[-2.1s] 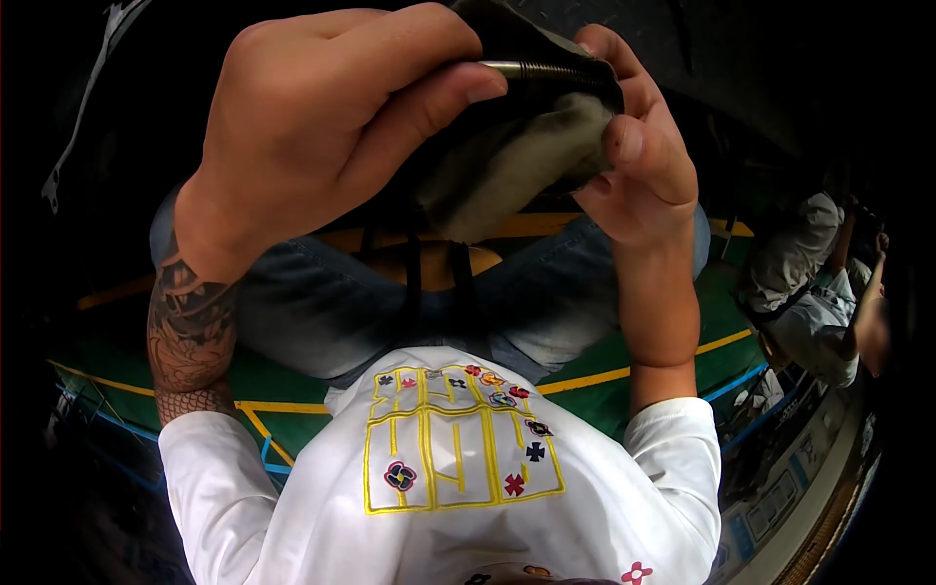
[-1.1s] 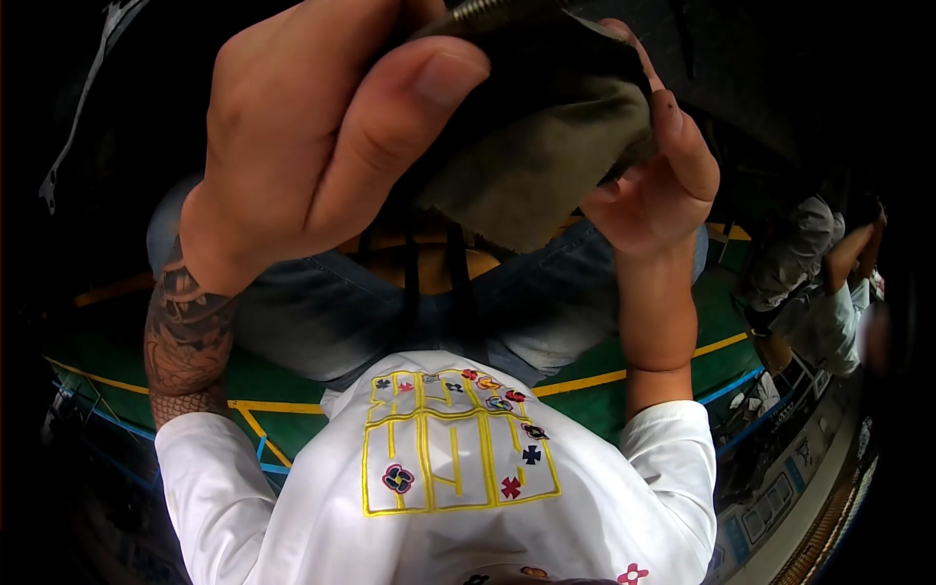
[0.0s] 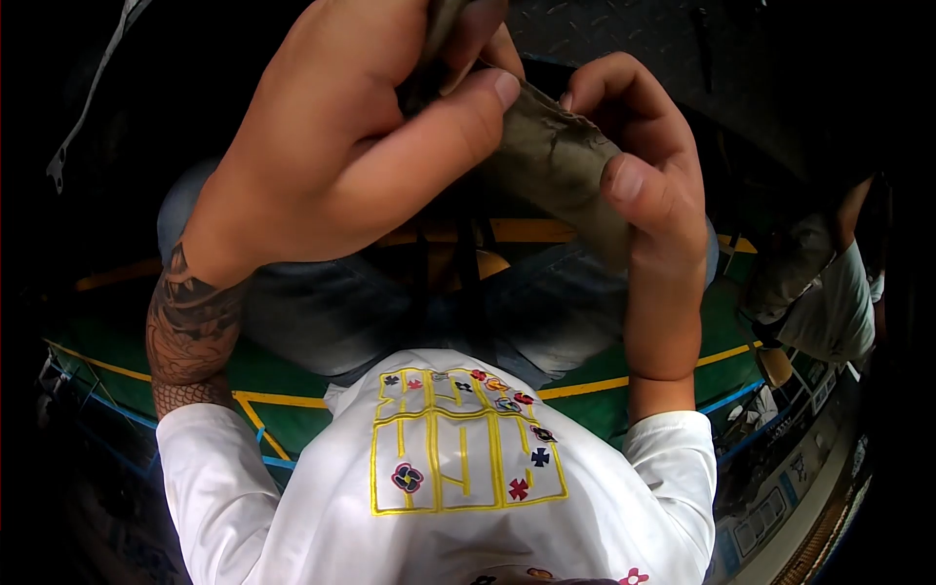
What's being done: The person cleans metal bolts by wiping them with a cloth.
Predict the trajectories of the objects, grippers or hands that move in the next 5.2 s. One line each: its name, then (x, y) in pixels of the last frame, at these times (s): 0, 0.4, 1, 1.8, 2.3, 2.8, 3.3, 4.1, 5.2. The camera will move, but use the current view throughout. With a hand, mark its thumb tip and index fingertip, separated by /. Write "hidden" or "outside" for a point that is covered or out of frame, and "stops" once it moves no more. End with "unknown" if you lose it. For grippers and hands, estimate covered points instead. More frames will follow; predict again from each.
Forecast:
silver threaded metal bolt: hidden hidden hidden hidden hidden hidden (529, 146) (535, 167) (565, 203)
olive green cloth: (556, 158) (529, 170) (537, 206) (514, 156) (520, 106) (549, 130) (582, 125) (574, 181) (599, 178)
left hand: (508, 80)/(472, 38) (479, 75)/(421, 31) (486, 101)/(419, 43) (435, 28)/(361, 0) outside outside (469, 160)/(457, 144) (454, 168)/(466, 140) (499, 207)/(525, 146)
right hand: (618, 167)/(571, 108) (576, 245)/(549, 195) (612, 276)/(538, 195) (629, 268)/(555, 161) (688, 196)/(609, 82) (685, 131)/(630, 69) (657, 121)/(608, 73) (614, 200)/(614, 110) (602, 210)/(592, 72)

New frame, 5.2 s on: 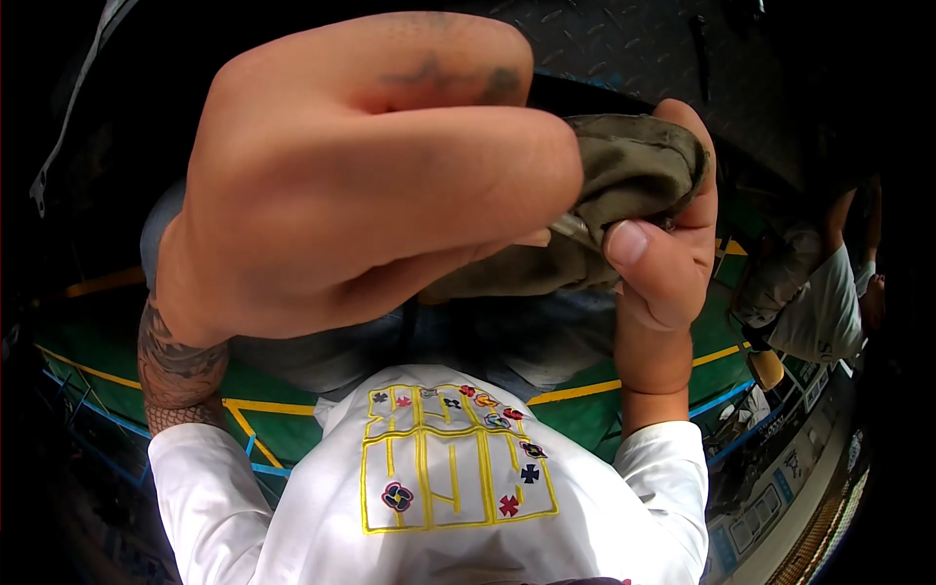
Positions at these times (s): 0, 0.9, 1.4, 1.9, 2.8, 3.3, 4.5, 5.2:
silver threaded metal bolt: (573, 228) (576, 207) (578, 195) (588, 184) (585, 203) (571, 218) (554, 225) (554, 231)
olive green cloth: (607, 197) (609, 190) (599, 183) (601, 174) (609, 173) (596, 187) (583, 202) (580, 206)
left hand: (502, 234)/(535, 167) (514, 227)/(518, 158) (510, 215)/(539, 148) (539, 212)/(578, 151) (492, 209)/(542, 155) (485, 227)/(529, 173) (476, 258)/(502, 177) (492, 256)/(506, 184)
right hand: (610, 233)/(600, 80) (643, 242)/(653, 75) (653, 247)/(678, 83) (651, 219)/(678, 79) (694, 235)/(648, 82) (677, 270)/(645, 93) (638, 295)/(686, 111) (634, 291)/(660, 105)

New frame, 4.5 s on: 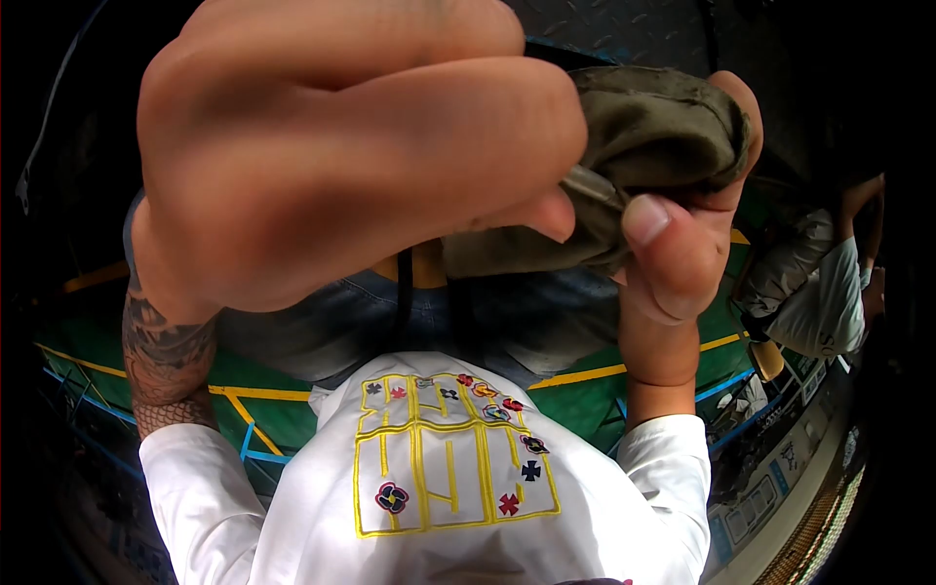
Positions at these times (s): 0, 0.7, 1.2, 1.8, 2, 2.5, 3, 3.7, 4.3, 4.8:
silver threaded metal bolt: (588, 183) (589, 190) (591, 199) (592, 175) (574, 184) (594, 175) (574, 182) (601, 139) (566, 153) hidden
olive green cloth: (617, 161) (615, 165) (613, 168) (609, 161) (599, 169) (609, 161) (611, 166) (602, 160) (590, 160) hidden
left hand: (489, 223)/(525, 115) (510, 220)/(532, 123) (503, 219)/(521, 139) (521, 227)/(543, 127) (508, 232)/(525, 133) (477, 179)/(525, 106) (501, 214)/(497, 128) (510, 165)/(482, 99) (491, 172)/(458, 118) unknown
right hand: (681, 275)/(730, 68) (679, 270)/(703, 56) (678, 257)/(694, 54) (680, 227)/(688, 48) (676, 235)/(685, 47) (678, 241)/(682, 25) (649, 225)/(664, 42) (682, 212)/(685, 24) (652, 225)/(678, 40) unknown

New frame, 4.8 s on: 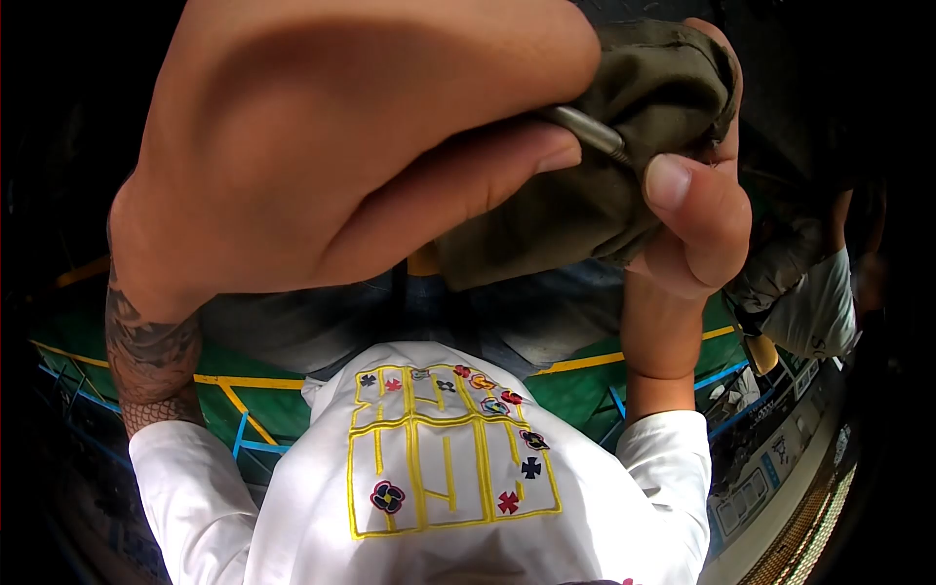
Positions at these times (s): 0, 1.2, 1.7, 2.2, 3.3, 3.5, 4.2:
silver threaded metal bolt: hidden (603, 130) (589, 119) (610, 130) (591, 105) (588, 100) (589, 138)

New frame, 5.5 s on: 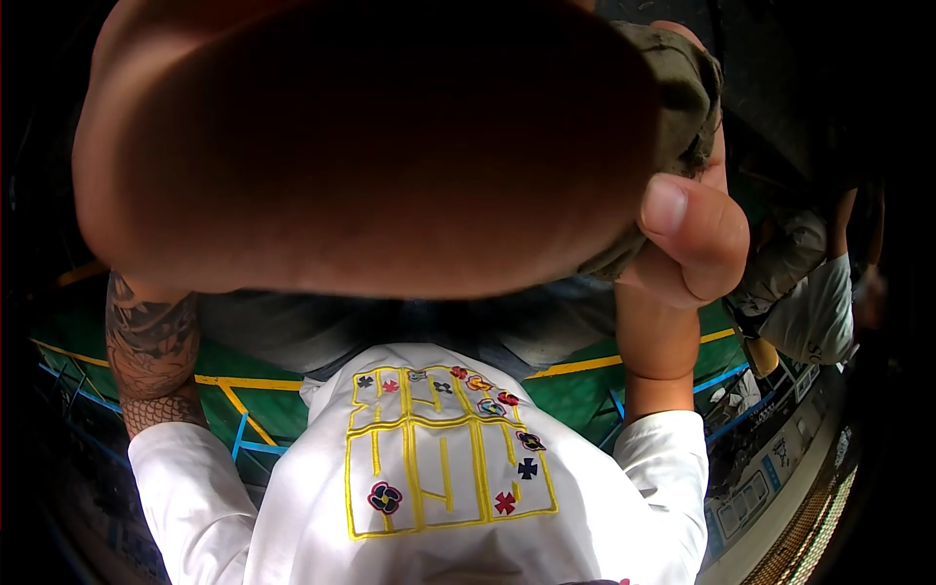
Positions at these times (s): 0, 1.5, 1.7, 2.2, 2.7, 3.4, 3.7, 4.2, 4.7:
silver threaded metal bolt: hidden (590, 164) (590, 171) (590, 186) (582, 190) (573, 156) (570, 150) (582, 148) (597, 159)
olive green cloth: (679, 114) (618, 161) (705, 136) (621, 171) (615, 172) (594, 166) (596, 156) (598, 166) (598, 173)
right hand: (705, 246)/(659, 37) (692, 226)/(672, 30) (696, 234)/(681, 35) (696, 259)/(684, 43) (677, 282)/(680, 53) (694, 253)/(686, 33) (700, 239)/(688, 29) (695, 225)/(689, 30) (683, 202)/(681, 21)

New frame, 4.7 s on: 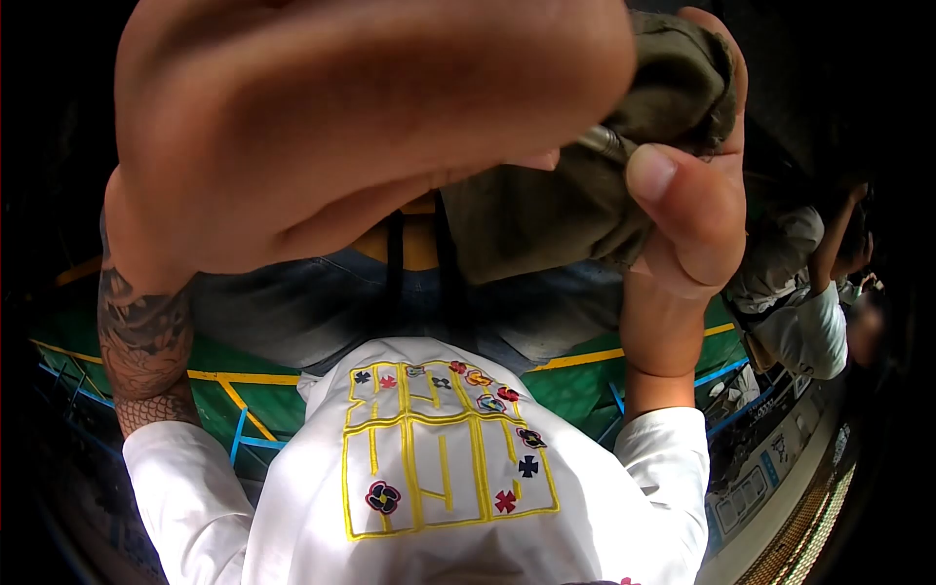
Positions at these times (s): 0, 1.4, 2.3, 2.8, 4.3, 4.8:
silver threaded metal bolt: (600, 140) (569, 93) (591, 86) (583, 80) (581, 95) (595, 79)
olive green cloth: (600, 158) (585, 145) (578, 144) (575, 143) (581, 154) (583, 148)
right hand: (691, 188)/(684, 3) (653, 136)/(661, 4) (679, 132)/outside (693, 163)/outside (665, 124)/outside (677, 124)/outside

